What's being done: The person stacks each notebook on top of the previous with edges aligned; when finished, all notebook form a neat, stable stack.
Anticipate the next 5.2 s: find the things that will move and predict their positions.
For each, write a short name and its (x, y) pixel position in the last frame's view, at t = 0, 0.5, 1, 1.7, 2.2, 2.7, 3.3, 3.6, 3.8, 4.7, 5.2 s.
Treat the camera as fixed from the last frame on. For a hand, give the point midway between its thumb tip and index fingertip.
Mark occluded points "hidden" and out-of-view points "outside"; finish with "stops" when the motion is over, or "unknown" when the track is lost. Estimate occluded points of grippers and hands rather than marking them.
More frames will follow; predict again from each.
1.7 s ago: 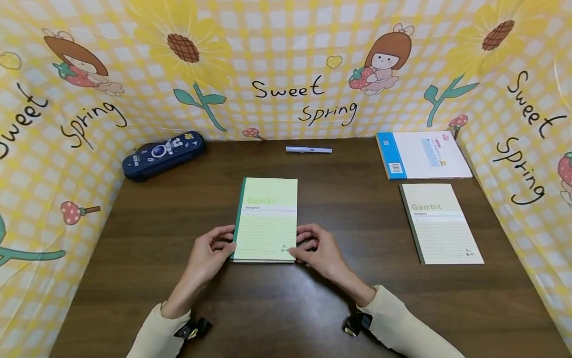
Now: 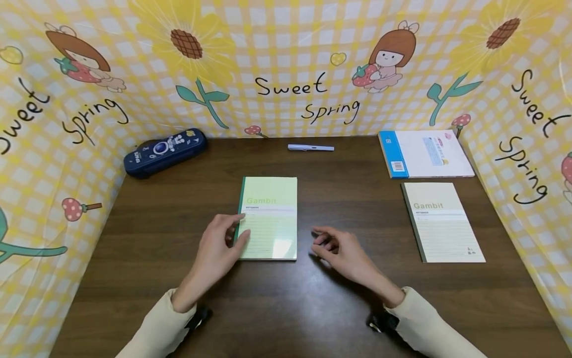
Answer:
beige Gambit notebook: (442, 221) (442, 221) (442, 221) (442, 221) (442, 220) (416, 222) (377, 221) (373, 221) (372, 221) (374, 222) (378, 233)
left hand: (240, 223) (302, 227) (354, 248) (415, 260) (413, 268) (388, 271) (351, 272) (347, 271) (349, 270) (345, 225) (342, 230)
right hand: (302, 238) (353, 246) (404, 253) (447, 253) (444, 256) (419, 259) (381, 265) (377, 265) (378, 263) (394, 232) (394, 242)

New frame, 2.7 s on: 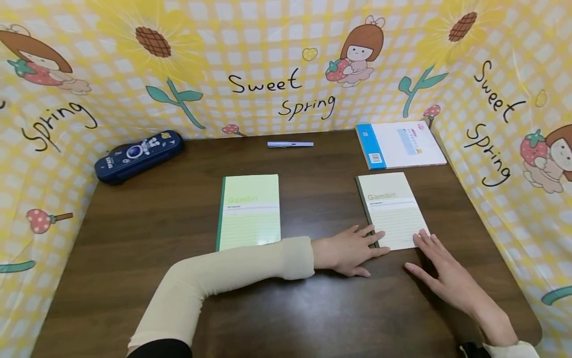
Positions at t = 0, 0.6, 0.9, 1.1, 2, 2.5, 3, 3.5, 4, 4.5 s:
beige Gambit notebook: (392, 211) (356, 212) (352, 213) (351, 213) (353, 213) (357, 225) (356, 227) (340, 216) (304, 206) (271, 207)
left hand: (370, 261) (335, 265) (330, 264) (332, 263) (325, 219) (323, 224) (320, 226) (303, 216) (267, 206) (233, 210)
right hand: (398, 247) (362, 255) (358, 256) (360, 253) (373, 223) (375, 232) (371, 235) (358, 223) (323, 212) (289, 215)

